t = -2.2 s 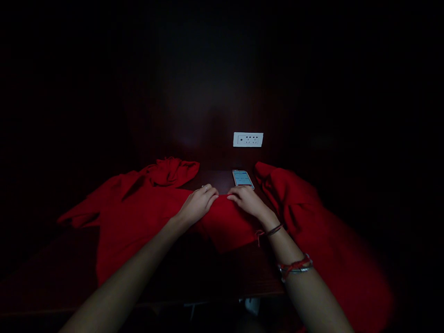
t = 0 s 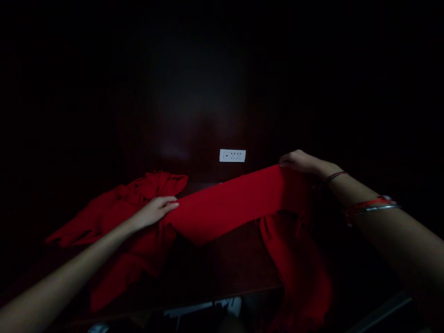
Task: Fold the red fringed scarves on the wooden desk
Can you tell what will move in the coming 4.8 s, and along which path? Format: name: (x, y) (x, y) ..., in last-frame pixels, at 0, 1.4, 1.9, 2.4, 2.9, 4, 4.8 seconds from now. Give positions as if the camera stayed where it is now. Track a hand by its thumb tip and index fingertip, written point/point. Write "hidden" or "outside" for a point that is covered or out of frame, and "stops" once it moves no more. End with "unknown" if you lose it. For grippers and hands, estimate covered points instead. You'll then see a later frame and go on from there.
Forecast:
red fringed scarf: (191, 216) (182, 200) (180, 209) (181, 227) (177, 220) (172, 218) (180, 219)
left hand: (180, 205)/(181, 208) (162, 182)/(158, 183) unknown
right hand: (282, 165)/(280, 168) (293, 165)/(292, 168) (292, 200)/(291, 201) (293, 212)/(289, 213) (251, 196)/(252, 184) (220, 208)/(219, 195) (273, 226)/(270, 221)

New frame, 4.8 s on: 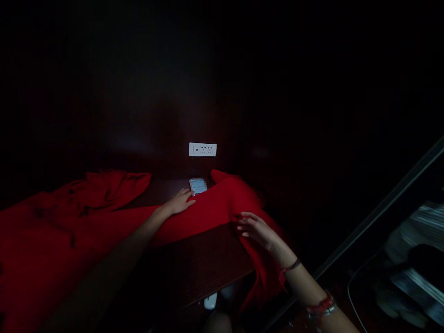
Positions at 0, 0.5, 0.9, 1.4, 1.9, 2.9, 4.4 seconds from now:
red fringed scarf: (142, 226) (148, 223) (156, 224) (158, 221) (170, 220) (179, 238) (155, 219)
left hand: (194, 202)/(193, 193) (214, 193)/(213, 192) (200, 192)/(198, 191) (204, 182)/(203, 180) (218, 163)/(220, 158) (234, 176)/(234, 171) (202, 222)/(204, 205)
right hand: (244, 218)/(242, 213) (221, 227)/(223, 215) (216, 236)/(219, 226) (213, 217)/(215, 221) (245, 188)/(247, 196) (262, 199)/(259, 202) (242, 177)/(239, 175)

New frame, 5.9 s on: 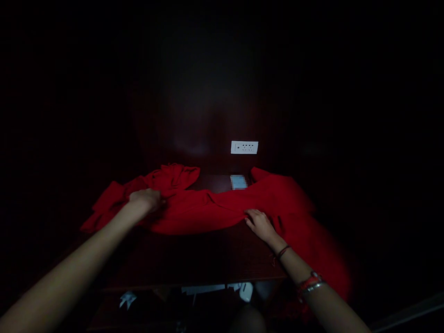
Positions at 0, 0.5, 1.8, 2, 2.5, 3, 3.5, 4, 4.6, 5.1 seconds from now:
red fringed scarf: (187, 211) (197, 218) (202, 218) (205, 208) (204, 213) (199, 208) (200, 207) (201, 205) stops
left hand: (175, 195)/(170, 193) (212, 205)/(222, 201) (217, 199)/(217, 197) (213, 191)/(209, 193) (205, 195)/(204, 197) (198, 191)/(199, 191) (224, 222)/(235, 216) (212, 214)/(229, 212) (210, 211)/(221, 210) (210, 210)/(214, 213)
right hand: (247, 218)/(244, 212) (248, 214)/(244, 211) (276, 203)/(276, 192) (280, 205)/(280, 193) (279, 207)/(274, 198) (283, 208)/(274, 202) (276, 214)/(269, 207) (273, 216)/(272, 214) (280, 213)/(277, 212) (266, 215)/(263, 215)

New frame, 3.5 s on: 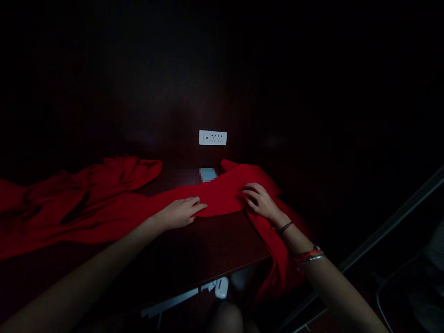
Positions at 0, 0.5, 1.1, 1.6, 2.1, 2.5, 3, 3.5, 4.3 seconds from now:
left hand: (194, 217)/(206, 209) (179, 209)/(199, 204) (177, 206)/(190, 204) (177, 206)/(182, 208) (182, 212)/(185, 216) (181, 220)/(181, 218) (213, 202)/(217, 196) (208, 201)/(210, 192) (187, 207)/(190, 197)
right hand: (248, 200)/(241, 194) (246, 203)/(244, 201) (252, 199)/(249, 199) (239, 203)/(236, 203) (234, 210)/(229, 207) (229, 215)/(227, 214) (230, 214)/(227, 214) (228, 214)/(226, 213) (204, 207)/(203, 197)

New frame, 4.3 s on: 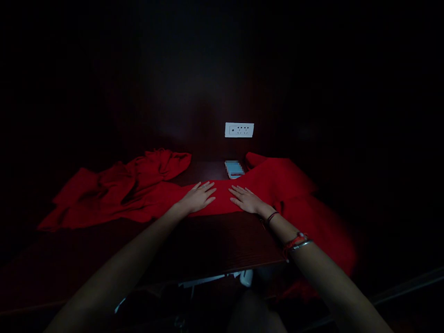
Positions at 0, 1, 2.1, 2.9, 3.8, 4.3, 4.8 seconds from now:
red fringed scarf: (191, 196) (188, 201) (186, 188) (193, 189) (194, 191) (195, 195) (196, 194)
left hand: (215, 198)/(216, 189) (168, 190)/(171, 184) (134, 184)/(140, 176) (190, 196)/(196, 194) (189, 201)/(187, 204) (204, 178)/(201, 181) (198, 177)/(196, 177)
right hand: (230, 199)/(229, 189) (226, 201)/(224, 191) (226, 200)/(225, 190) (224, 205)/(219, 198) (226, 202)/(226, 204) stops

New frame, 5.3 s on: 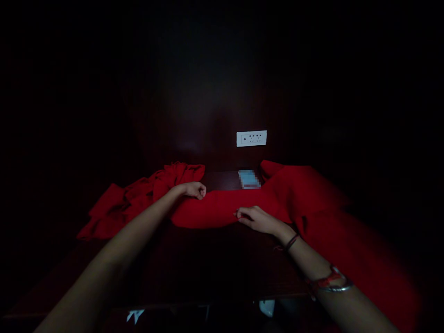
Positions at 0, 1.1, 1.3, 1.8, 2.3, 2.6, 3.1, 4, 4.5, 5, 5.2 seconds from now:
red fringed scarf: (208, 209) (207, 206) (205, 205) (201, 205) (201, 206) (200, 207) (199, 206) (213, 210) stops
left hand: (201, 199)/(204, 198) (204, 191)/(204, 192) (203, 190)/(203, 190) (194, 197)/(197, 197) (190, 190)/(194, 192) (195, 192)/(194, 192) (195, 190)/(197, 183) (205, 213)/(205, 200) (206, 214)/(210, 201) (206, 217)/(211, 205) (206, 217)/(211, 205)
right hand: (240, 219)/(239, 221) (236, 222)/(229, 218) (221, 223)/(218, 221) (204, 226)/(205, 224) (205, 225)/(205, 226) (204, 228)/(204, 227) (202, 226)/(195, 219) (247, 209)/(248, 199) (266, 207)/(261, 192) (294, 196)/(289, 183) (306, 182)/(305, 169)

